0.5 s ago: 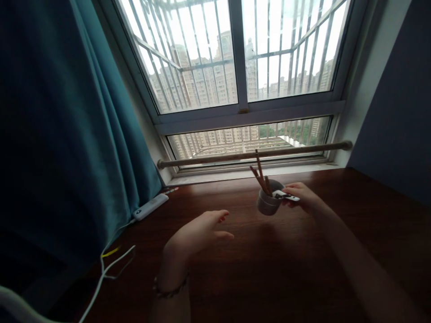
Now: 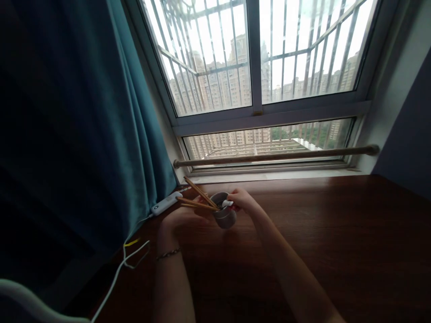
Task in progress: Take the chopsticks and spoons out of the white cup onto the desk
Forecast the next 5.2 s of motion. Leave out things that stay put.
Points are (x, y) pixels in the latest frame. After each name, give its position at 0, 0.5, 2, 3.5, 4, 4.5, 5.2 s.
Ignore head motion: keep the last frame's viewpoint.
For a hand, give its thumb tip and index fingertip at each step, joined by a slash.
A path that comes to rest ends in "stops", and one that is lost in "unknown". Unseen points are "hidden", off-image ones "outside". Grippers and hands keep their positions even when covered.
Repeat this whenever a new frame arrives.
white cup: (224, 211) (203, 216) (190, 213) stops
bunch of wooden chopsticks: (201, 198) (184, 198) (179, 202) (198, 179) (198, 206) (198, 224) (198, 230)
white ceramic soup spoon: (227, 204) (210, 202) hidden hidden hidden hidden hidden
left hand: (207, 218)/(211, 195) (196, 215)/(200, 194) unknown
right hand: (225, 198)/(227, 204) (206, 199)/(209, 204) (184, 214)/(189, 196) (192, 203)/(190, 202) unknown

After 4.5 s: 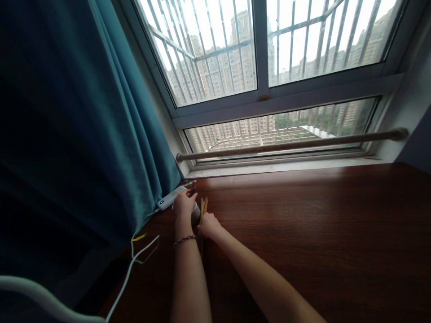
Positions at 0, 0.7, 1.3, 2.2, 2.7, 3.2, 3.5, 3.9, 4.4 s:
bunch of wooden chopsticks: (203, 222) (201, 232) stops
metal spoon: hidden hidden (181, 188) (210, 228) stops
metal spoon: hidden hidden hidden hidden hidden hidden (191, 194) (190, 198) (225, 204)
white ceramic soup spoon: hidden hidden hidden hidden hidden (187, 200) (186, 199) (182, 200) (162, 201)
left hand: (196, 193)/(192, 192) (193, 193)/(191, 192) (189, 186)/(187, 180) (191, 197)/(188, 199) (191, 200)/(188, 203) (190, 199)/(187, 202) (190, 198)/(187, 201) (184, 194)/(182, 195) (155, 187)/(150, 186)
right hand: (198, 227)/(200, 222) (200, 206)/(197, 205) (187, 199)/(188, 195) (208, 221)/(210, 221) (207, 216)/(208, 216) (193, 210)/(189, 197) (193, 211)/(188, 197) (189, 209)/(185, 193) (221, 182)/(220, 179)

